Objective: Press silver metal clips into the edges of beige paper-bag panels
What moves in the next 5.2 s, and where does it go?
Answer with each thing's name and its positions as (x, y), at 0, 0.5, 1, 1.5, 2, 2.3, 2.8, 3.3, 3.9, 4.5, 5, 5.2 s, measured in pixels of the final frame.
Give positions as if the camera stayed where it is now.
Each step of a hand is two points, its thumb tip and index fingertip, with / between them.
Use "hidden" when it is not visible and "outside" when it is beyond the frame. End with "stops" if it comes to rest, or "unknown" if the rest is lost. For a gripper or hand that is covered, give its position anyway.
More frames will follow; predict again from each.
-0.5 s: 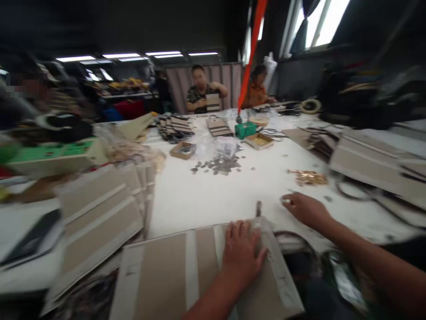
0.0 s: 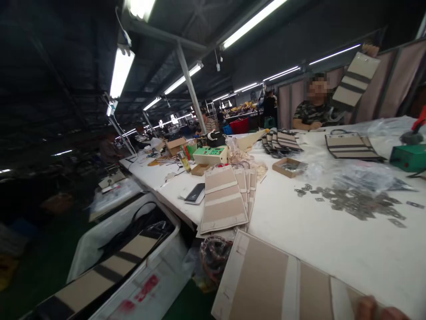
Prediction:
beige bag panel with brown handles: (299, 302) (312, 316) (302, 301) (304, 300) (305, 298) (304, 298) (304, 295) (305, 292) (304, 296) (304, 295) (298, 292) (295, 292)

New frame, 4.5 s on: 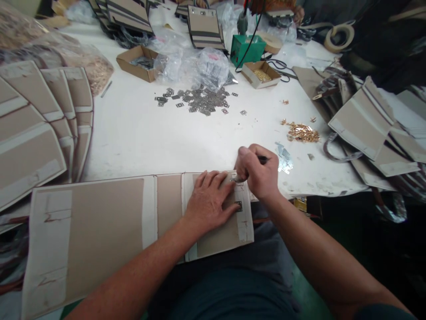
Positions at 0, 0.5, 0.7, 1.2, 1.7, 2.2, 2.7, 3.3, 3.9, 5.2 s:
beige bag panel with brown handles: (153, 227) (150, 226) (149, 227) (150, 229) (152, 229) (157, 228) (161, 227) (158, 222) (154, 216) (151, 215)
black-handled pressing tool: (252, 167) (248, 167) (225, 170) (242, 177) (252, 176) (269, 206) (269, 200) (274, 205) (269, 200) (257, 203)
left hand: (240, 206)/(235, 184) (239, 208)/(231, 178) (240, 209)/(230, 178) (239, 208)/(230, 179) (240, 208)/(232, 179) (240, 207)/(232, 179) (243, 255)/(241, 215) (234, 258)/(244, 218) (232, 251)/(245, 211) (229, 251)/(242, 212)
right hand: (242, 148)/(252, 169) (232, 146)/(247, 167) (207, 164)/(226, 180) (234, 154)/(248, 176) (249, 153)/(258, 176) (262, 191)/(266, 205) (261, 184)/(263, 198) (284, 179)/(285, 196) (270, 180)/(272, 196) (249, 177)/(257, 199)

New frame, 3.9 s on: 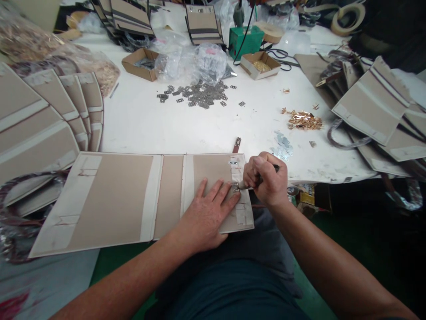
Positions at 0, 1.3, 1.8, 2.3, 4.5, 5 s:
black-handled pressing tool: (256, 178) (243, 180) (233, 178) (284, 216) hidden hidden
left hand: (228, 232)/(240, 195) (226, 233)/(237, 196) (225, 233)/(235, 197) (226, 232)/(237, 205) unknown
right hand: (255, 158)/(260, 175) (235, 155)/(245, 177) (219, 162)/(233, 183) (297, 189)/(299, 213) unknown

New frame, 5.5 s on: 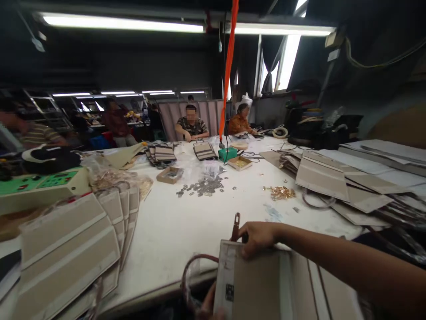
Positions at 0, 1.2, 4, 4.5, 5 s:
beige bag panel with brown handles: (280, 289) (267, 276) hidden hidden (271, 277)
black-handled pressing tool: hidden (240, 252) (273, 260) (268, 255) (278, 239)
dark slotted metal plate: (230, 292) (239, 270) hidden hidden hidden
left hand: (222, 303)/(226, 267) (234, 272)/(234, 271) unknown
right hand: (246, 257)/(232, 247) (244, 233)/(245, 249) (247, 252)/(243, 252) (241, 255)/(240, 249) (264, 231)/(263, 231)

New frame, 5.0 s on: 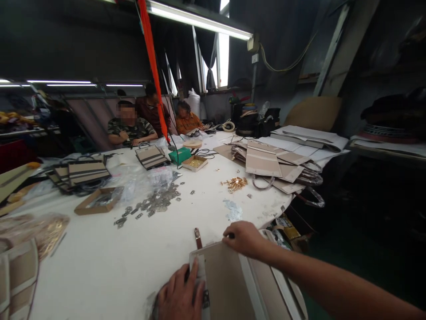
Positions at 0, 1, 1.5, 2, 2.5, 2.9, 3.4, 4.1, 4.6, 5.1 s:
beige bag panel with brown handles: (240, 284) (223, 277) outside outside (241, 314) (242, 309) (237, 265) (248, 310) (237, 304) (235, 306)
black-handled pressing tool: (240, 240) (228, 254) (221, 262) (220, 259) (219, 257) hidden hidden (224, 245) (195, 247) (185, 256)
dark slotted metal plate: hidden hidden (209, 311) (209, 311) (209, 311) (209, 311) (210, 306) (211, 301) (213, 305) (214, 303)
silver metal clip: hidden hidden (205, 273) (198, 279) (200, 268) (202, 263) (195, 262) (206, 261) (204, 265) (204, 266)
left hand: (192, 283)/(197, 262) (211, 307)/(203, 276) (205, 296)/(198, 272) (215, 295)/(207, 272) (204, 290)/(198, 268) (201, 294)/(198, 267) (189, 268)/(189, 265) (202, 260)/(198, 267) stops

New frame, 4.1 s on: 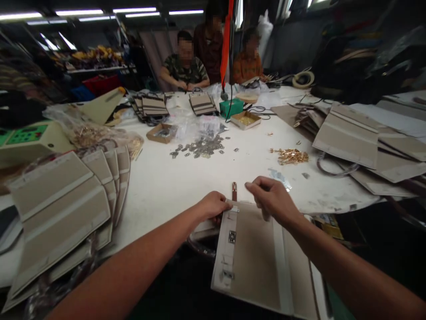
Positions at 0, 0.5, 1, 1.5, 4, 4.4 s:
black-handled pressing tool: (265, 206) (236, 195) (225, 198) (223, 198) hidden hidden
silver metal clip: (228, 276) (232, 282) (234, 279) (235, 282) hidden hidden
right hand: (244, 184)/(253, 197) (236, 173)/(248, 190) (213, 176)/(228, 192) (215, 179)/(229, 195) unknown

